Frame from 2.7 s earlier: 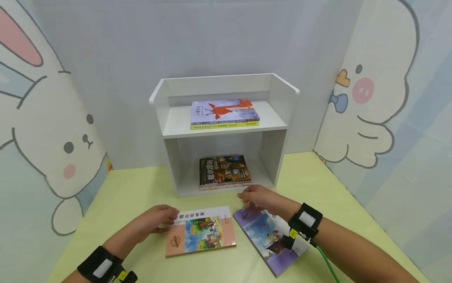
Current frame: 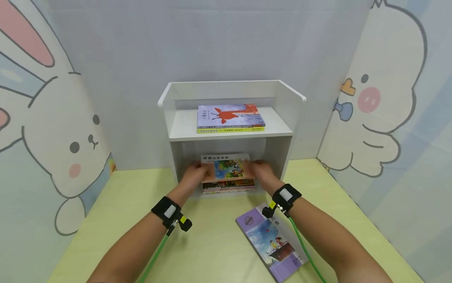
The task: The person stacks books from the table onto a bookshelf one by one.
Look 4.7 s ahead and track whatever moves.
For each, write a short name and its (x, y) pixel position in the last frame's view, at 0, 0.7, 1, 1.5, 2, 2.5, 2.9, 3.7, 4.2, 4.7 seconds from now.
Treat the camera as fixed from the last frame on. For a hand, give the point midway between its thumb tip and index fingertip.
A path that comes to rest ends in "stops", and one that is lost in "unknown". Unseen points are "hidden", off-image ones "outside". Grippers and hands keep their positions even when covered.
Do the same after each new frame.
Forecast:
purple and white picture book: (271, 241) (271, 241) (271, 241) (271, 241) (271, 241) (271, 241) (271, 241) (261, 240) (254, 242) (253, 236)
left hand: (214, 168) (213, 176) (211, 174) (211, 175) (209, 174) (204, 210) (225, 209) (221, 213) (222, 214) (230, 214)
right hand: (251, 166) (250, 168) (249, 171) (249, 173) (259, 176) (286, 210) (285, 223) (262, 227) (258, 226) (253, 212)

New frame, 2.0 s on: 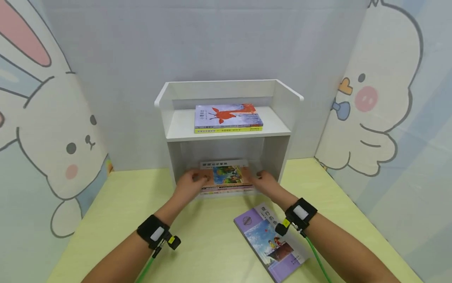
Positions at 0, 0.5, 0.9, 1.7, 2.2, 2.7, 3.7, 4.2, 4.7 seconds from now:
purple and white picture book: (270, 241) (270, 241) (270, 241) (258, 240) (252, 241) (251, 236) (226, 181) (225, 168) (227, 168)
left hand: (207, 174) (202, 210) (224, 209) (219, 213) (220, 214) (228, 214) (211, 178) (211, 166) (209, 170)
right hand: (257, 175) (284, 209) (283, 223) (261, 227) (256, 225) (251, 211) (255, 176) (250, 162) (251, 163)

